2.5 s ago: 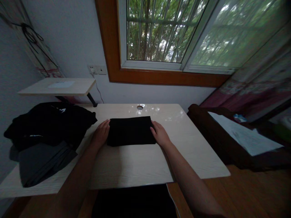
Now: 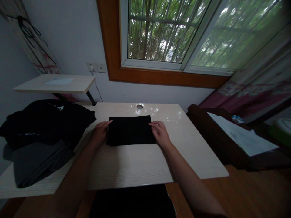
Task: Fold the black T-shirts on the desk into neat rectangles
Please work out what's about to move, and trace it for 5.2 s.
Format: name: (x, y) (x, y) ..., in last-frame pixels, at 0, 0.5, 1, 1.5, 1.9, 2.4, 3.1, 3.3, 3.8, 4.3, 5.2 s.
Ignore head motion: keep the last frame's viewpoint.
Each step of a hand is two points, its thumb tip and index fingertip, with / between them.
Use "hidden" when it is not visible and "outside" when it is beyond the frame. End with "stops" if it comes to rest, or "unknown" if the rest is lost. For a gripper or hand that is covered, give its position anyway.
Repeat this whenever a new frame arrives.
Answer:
right hand: (153, 128)/(149, 124) (136, 136)/(131, 132) (136, 137)/(132, 134) (137, 135)/(133, 132) (136, 136)/(132, 134) (138, 135)/(135, 135) (137, 136)/(135, 136) (138, 135)/(136, 136) (139, 134)/(139, 137) (142, 132)/(143, 139) (145, 130)/(143, 137)

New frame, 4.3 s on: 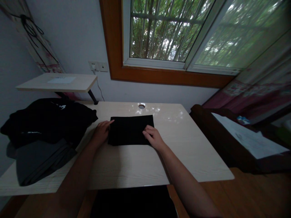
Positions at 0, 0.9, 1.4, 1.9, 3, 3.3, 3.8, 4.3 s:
folded plain black T-shirt: (132, 130) (132, 130) (132, 130) (132, 130) (132, 130) (132, 131) (132, 142) (132, 139)
left hand: (107, 129)/(114, 121) (107, 129)/(114, 121) (107, 128)/(114, 121) (107, 129)/(114, 121) (116, 128)/(115, 118) (118, 131)/(112, 118) (115, 128)/(113, 120) (114, 124)/(110, 118)
right hand: (144, 132)/(145, 139) (147, 130)/(144, 137) (146, 132)/(149, 144) (146, 134)/(147, 143) (150, 127)/(152, 119) (151, 128)/(155, 117) (152, 129)/(152, 123) (154, 126)/(155, 121)

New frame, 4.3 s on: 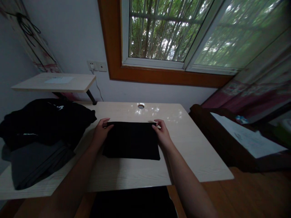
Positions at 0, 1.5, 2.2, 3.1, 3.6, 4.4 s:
left hand: (113, 125)/(109, 119) (114, 127)/(117, 125) stops
right hand: (154, 126)/(154, 121) (156, 125)/(158, 121) (131, 136)/(130, 127) (151, 134)/(150, 126) stops

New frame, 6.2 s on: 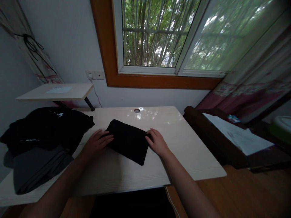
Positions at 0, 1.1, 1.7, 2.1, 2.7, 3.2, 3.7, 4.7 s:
folded plain black T-shirt: (128, 140) (121, 140) (124, 147) stops
left hand: (106, 144)/(114, 139) (110, 126)/(102, 120) (112, 128)/(109, 121) (114, 132)/(118, 127) (113, 132)/(116, 125) (111, 130)/(114, 124) (110, 130)/(107, 122) (113, 128)/(109, 121)
right hand: (146, 137)/(146, 134) (139, 150)/(140, 152) (138, 150)/(134, 145) (130, 138)/(124, 133) (121, 132)/(123, 123) (136, 136)/(135, 128) (138, 137)/(136, 132) (137, 140)/(134, 133)

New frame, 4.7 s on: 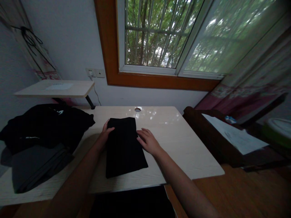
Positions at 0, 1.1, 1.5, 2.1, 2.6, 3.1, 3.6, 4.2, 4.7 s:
folded plain black T-shirt: (124, 146) (133, 140) (155, 134) (163, 135) (167, 135) (168, 134) (176, 130) (183, 130) (184, 130)
right hand: (138, 139)/(136, 132) (137, 135)/(138, 126) (158, 127)/(160, 120) (167, 131)/(171, 124) (162, 127)/(162, 119) (139, 133)/(141, 126) (150, 125)/(152, 120) (159, 124)/(160, 119) (157, 127)/(157, 123)

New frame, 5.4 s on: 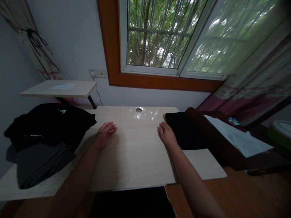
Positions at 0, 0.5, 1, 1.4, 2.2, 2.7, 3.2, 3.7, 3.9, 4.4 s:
black T-shirt with white print: (49, 125) (49, 125) (59, 129) (68, 133) (135, 146) (132, 131) (134, 135) stops
left hand: (112, 126)/(112, 123) (95, 125)/(98, 123) unknown
right hand: (160, 127)/(159, 124) (160, 128)/(159, 123) (159, 128)/(158, 124) (159, 128)/(157, 124) (152, 136)/(148, 132) (153, 140)/(148, 134) (153, 130)/(152, 124) (151, 134)/(150, 135) (152, 132)/(152, 135) (152, 131)/(150, 130)

